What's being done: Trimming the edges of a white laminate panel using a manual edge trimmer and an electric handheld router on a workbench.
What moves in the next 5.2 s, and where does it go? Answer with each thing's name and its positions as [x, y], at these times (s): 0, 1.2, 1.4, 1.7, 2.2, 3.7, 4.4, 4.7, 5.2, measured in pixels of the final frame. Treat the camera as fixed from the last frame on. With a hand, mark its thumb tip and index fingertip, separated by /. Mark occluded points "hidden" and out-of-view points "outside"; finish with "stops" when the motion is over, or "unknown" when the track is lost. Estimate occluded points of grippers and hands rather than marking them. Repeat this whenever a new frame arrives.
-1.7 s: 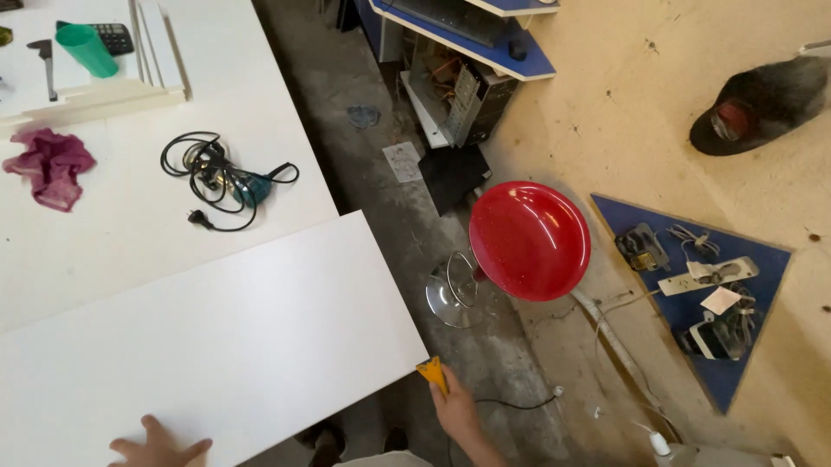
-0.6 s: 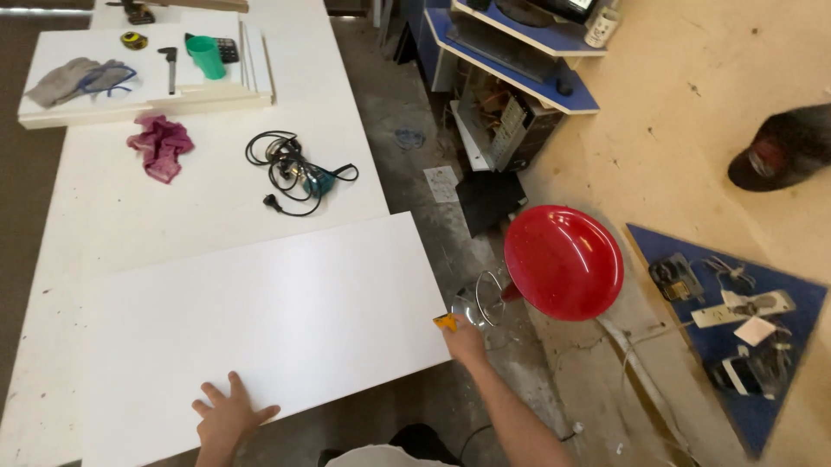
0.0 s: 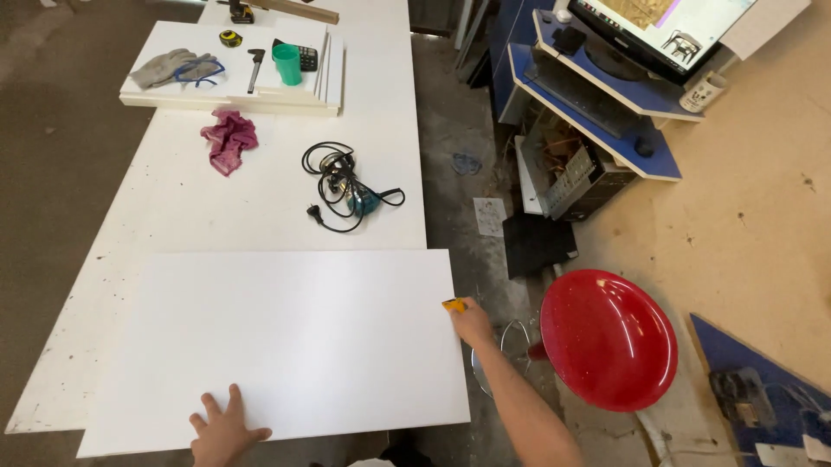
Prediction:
yellow manual edge trimmer: [456, 305] [448, 255] [439, 253] [407, 255] [353, 255] [187, 254] [152, 259] [141, 286] [120, 355]
left hand: [269, 431]/[233, 389] [269, 441]/[232, 395] [269, 442]/[233, 395] [272, 440]/[236, 394] [278, 441]/[240, 393] [251, 405]/[243, 387] unknown
right hand: [458, 310]/[459, 303] [448, 257]/[443, 249] [438, 256]/[431, 247] [406, 257]/[400, 249] [353, 259]/[347, 250] [185, 258]/[184, 252] [155, 257]/[145, 262] [142, 284]/[134, 290] [118, 351]/[111, 362]

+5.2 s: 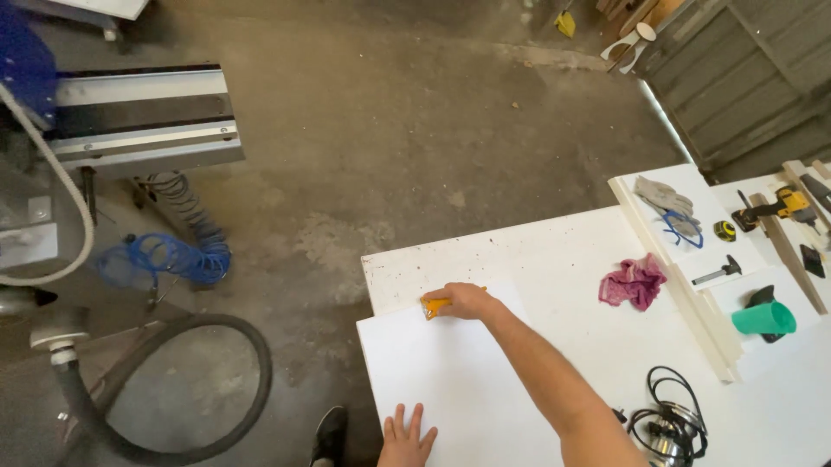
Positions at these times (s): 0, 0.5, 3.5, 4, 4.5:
yellow manual edge trimmer: [435, 306] [392, 316] outside outside outside
right hand: [440, 307]/[425, 299] [398, 317]/[381, 309] outside outside outside

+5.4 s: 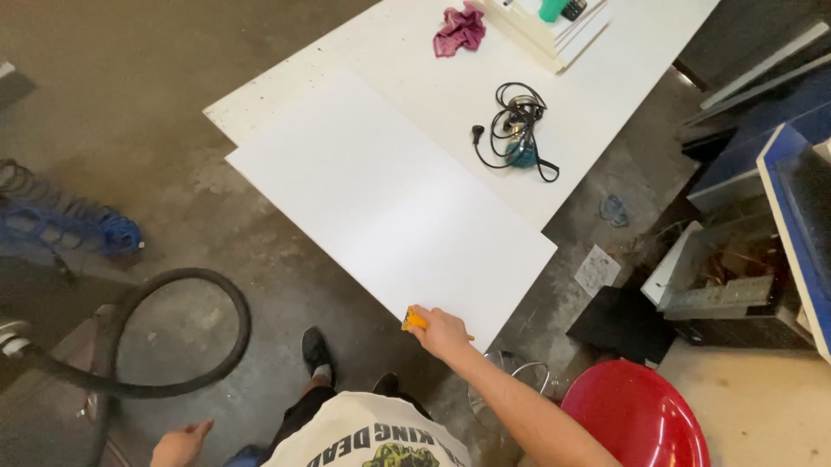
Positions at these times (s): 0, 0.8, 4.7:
yellow manual edge trimmer: [415, 320] [369, 278] [221, 239]
left hand: [210, 416]/[201, 438] [201, 406]/[196, 426] [197, 312]/[211, 319]
right hand: [415, 326]/[413, 311] [369, 282]/[368, 274] [216, 244]/[225, 229]

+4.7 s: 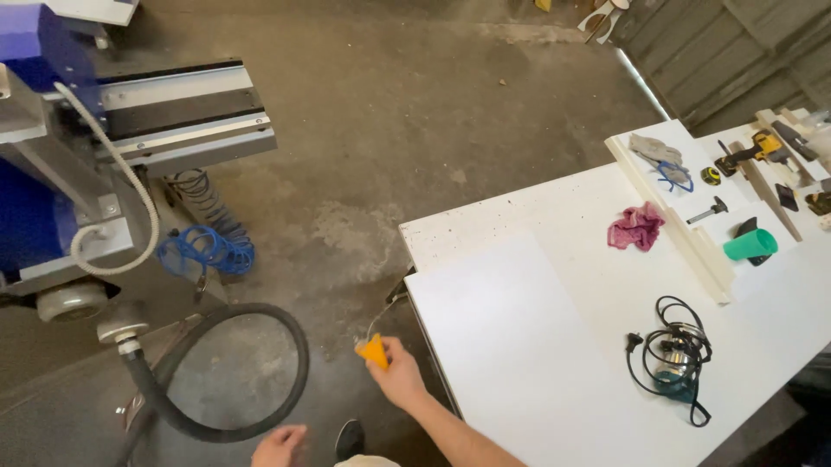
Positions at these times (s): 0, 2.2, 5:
left hand: [316, 407]/[319, 414] [407, 288]/[410, 301] outside

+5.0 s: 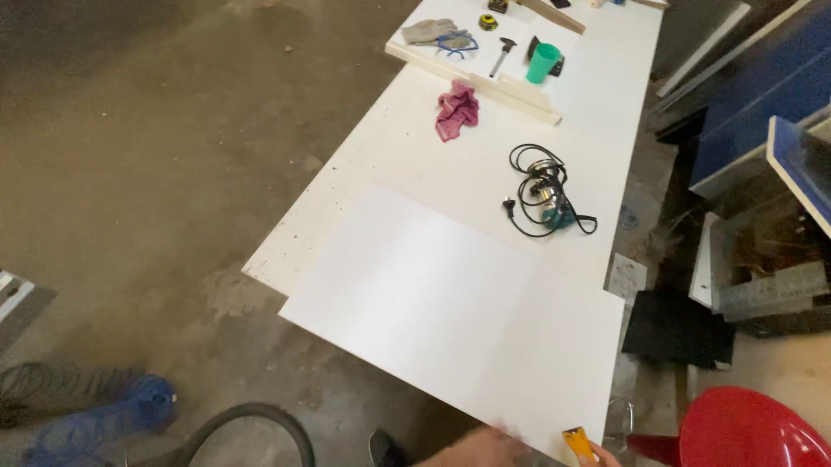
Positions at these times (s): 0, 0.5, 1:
left hand: outside/[523, 463] [396, 304]/[361, 278] outside

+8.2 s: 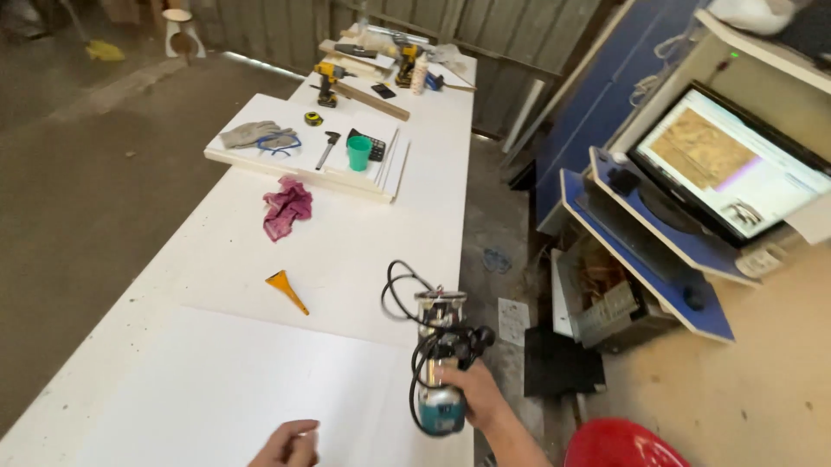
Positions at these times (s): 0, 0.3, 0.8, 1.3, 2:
teal handheld router with black cord: [441, 363] outside outside outside outside
left hand: [326, 441]/[330, 437] outside outside outside outside
right hand: [432, 370]/[437, 370] outside outside outside outside

